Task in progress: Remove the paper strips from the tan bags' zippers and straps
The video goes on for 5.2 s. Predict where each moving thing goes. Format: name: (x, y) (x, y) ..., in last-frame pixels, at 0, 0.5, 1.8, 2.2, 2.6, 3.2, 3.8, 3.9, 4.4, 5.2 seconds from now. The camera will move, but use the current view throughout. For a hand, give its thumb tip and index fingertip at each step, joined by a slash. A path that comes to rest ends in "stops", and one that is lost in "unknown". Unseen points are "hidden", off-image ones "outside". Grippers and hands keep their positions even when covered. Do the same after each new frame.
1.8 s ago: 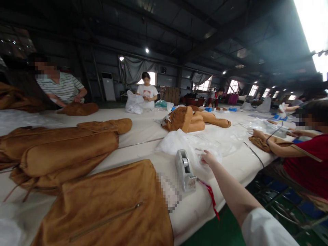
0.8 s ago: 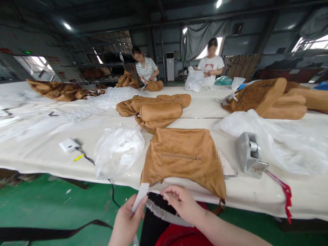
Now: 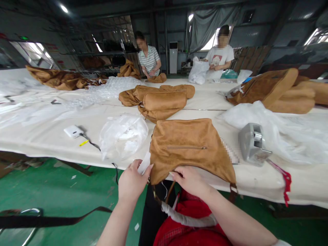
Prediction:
white paper strip: (144, 165) (165, 166) (156, 189) (152, 193) (154, 189) (158, 192) (172, 177) (172, 178) (140, 189) (152, 191)
left hand: (151, 165)/(145, 166) (176, 169)/(168, 161) (163, 190)/(151, 180) (160, 193)/(151, 181) (158, 190)/(154, 184) (164, 191)/(158, 188) (172, 177)/(169, 181) (170, 177)/(169, 180) (167, 184)/(163, 184) (157, 192)/(154, 192)
right hand: (171, 173)/(173, 179) (172, 183)/(174, 185) (172, 192)/(168, 194) (172, 191)/(168, 193) (171, 197)/(168, 199) (166, 200)/(166, 201) (170, 196)/(169, 196) (167, 198)/(166, 198) (170, 196)/(168, 198) (172, 189)/(170, 190)

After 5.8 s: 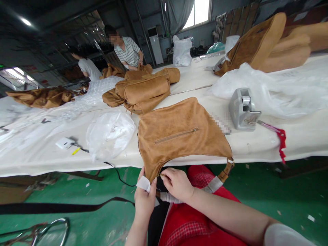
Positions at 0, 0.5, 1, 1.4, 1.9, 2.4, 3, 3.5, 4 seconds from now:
tan suede shoulder bag: (178, 133) (178, 132) (179, 134) (177, 136) (175, 138) (171, 141) (173, 141) (174, 140) (175, 138)
white paper strip: (144, 184) (146, 184) (138, 180) (160, 166) (134, 194) (137, 227) (140, 225) (141, 223) (141, 216)
left hand: (154, 179)/(144, 168) (155, 181)/(143, 170) (147, 177)/(139, 171) (158, 171)/(158, 174) (136, 195)/(135, 203) (137, 232)/(139, 239) (138, 228)/(140, 239) (140, 223)/(143, 228) (143, 219)/(145, 222)
right hand: (164, 177)/(162, 178) (161, 184)/(162, 186) (161, 188)/(161, 190) (160, 195)/(160, 196) (151, 219)/(153, 226) (149, 188)/(151, 189) (150, 189)/(153, 191) (146, 195)/(150, 195) (142, 201)/(145, 201)

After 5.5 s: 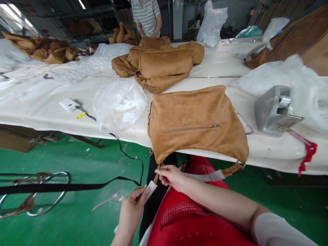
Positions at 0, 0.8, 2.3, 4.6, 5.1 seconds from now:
tan suede shoulder bag: (195, 124) (194, 126) (194, 126) (187, 125) (187, 125)
white paper strip: (150, 190) (153, 171) (158, 166) hidden (156, 170)
piece of clear tape: hidden hidden hidden (218, 146) (157, 172)
left hand: (149, 190)/(150, 191) (153, 171)/(154, 172) (153, 178)/(157, 167) unknown
right hand: (155, 170)/(157, 175) (161, 168)/(162, 170) (158, 164)/(159, 170) (220, 149)/(219, 154) (155, 172)/(159, 175)

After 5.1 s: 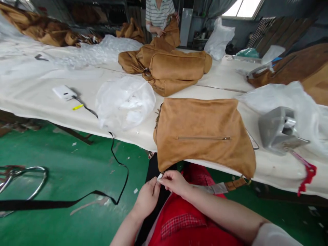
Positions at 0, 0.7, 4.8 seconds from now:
right hand: (158, 179)/(162, 184) (163, 183)/(163, 186) outside

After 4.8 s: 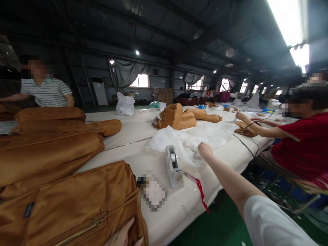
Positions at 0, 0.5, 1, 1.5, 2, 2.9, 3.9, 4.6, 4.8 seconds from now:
white paper strip: hidden hidden (162, 172) outside outside outside outside outside outside
right hand: (200, 148)/(199, 149) (199, 146)/(197, 147) (168, 175)/(165, 175) unknown

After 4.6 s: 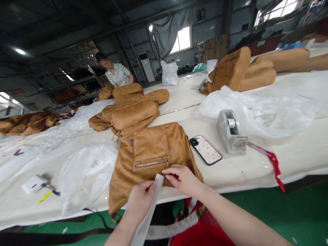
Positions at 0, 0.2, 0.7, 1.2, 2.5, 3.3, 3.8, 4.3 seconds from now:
white paper strip: (150, 208) (152, 204) (155, 188) (159, 185) (158, 185) hidden hidden (163, 167)
piece of clear tape: hidden hidden hidden hidden hidden hidden (240, 137) (236, 153)
left hand: (157, 180)/(158, 192) (159, 176)/(160, 186) (164, 165)/(163, 177) (166, 163)/(166, 168) (156, 166)/(162, 170) unknown
right hand: (169, 176)/(162, 173) (174, 168)/(168, 161) (173, 168)/(167, 166) (173, 168)/(170, 164) (162, 164)/(167, 173) (242, 132)/(239, 133) (242, 140)/(243, 144) (234, 155)/(235, 160)

